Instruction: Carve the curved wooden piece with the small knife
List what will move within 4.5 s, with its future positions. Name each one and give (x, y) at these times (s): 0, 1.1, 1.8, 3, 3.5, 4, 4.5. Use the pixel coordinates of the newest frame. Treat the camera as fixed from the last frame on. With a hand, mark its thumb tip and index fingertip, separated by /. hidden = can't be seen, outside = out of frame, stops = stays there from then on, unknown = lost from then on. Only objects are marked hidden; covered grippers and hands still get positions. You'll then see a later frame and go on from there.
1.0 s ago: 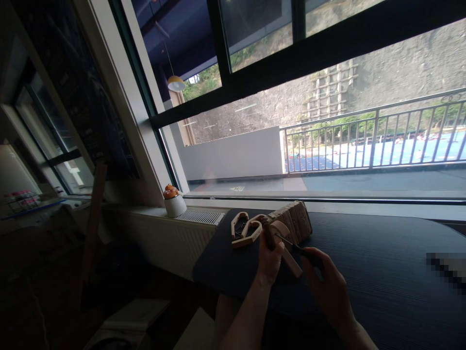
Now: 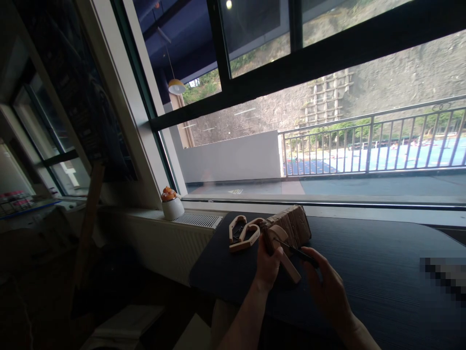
right hand: (306, 265)/(302, 250) (308, 260)/(304, 249) (306, 260)/(301, 248) (306, 256)/(301, 247) (304, 260)/(299, 249) stops

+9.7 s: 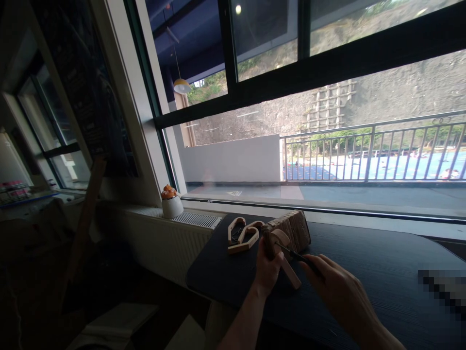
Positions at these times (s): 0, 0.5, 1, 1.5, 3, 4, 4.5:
right hand: (304, 265)/(302, 259) (312, 268)/(302, 255) (309, 268)/(302, 258) (312, 266)/(305, 253) (311, 266)/(303, 256) (315, 271)/(302, 259) (306, 267)/(304, 263)

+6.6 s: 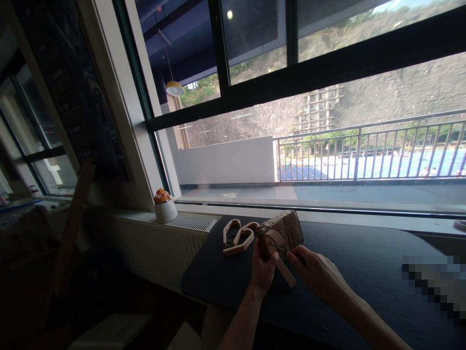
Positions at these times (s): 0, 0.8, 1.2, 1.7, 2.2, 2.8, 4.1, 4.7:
right hand: (290, 254)/(293, 263) (291, 259)/(289, 254) (297, 253)/(295, 252) (302, 258)/(292, 250) (302, 262)/(294, 252) (303, 255)/(299, 250) (303, 260)/(295, 255) (295, 253)/(299, 272)

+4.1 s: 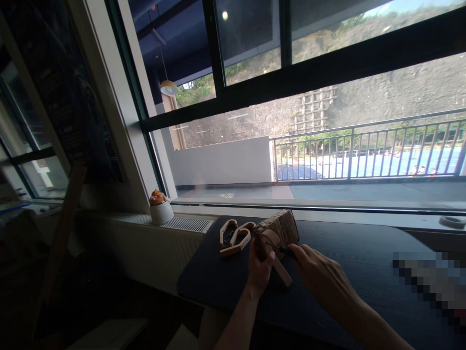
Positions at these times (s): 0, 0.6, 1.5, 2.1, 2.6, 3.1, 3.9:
small dark-handled knife: (287, 249) (287, 253) (285, 250) (283, 250) (283, 249) (287, 251) (280, 258)
left hand: (273, 251)/(265, 237) (273, 251)/(264, 236) (273, 251)/(264, 236) (273, 252)/(264, 236) (273, 251)/(264, 237) (272, 247)/(266, 238) (253, 257)/(259, 245)
right hand: (299, 259)/(290, 254) (290, 252)/(295, 270) (288, 249)/(290, 258) (292, 255)/(287, 254) (284, 248)/(286, 257) (290, 253)/(287, 252) (294, 272)/(283, 269)

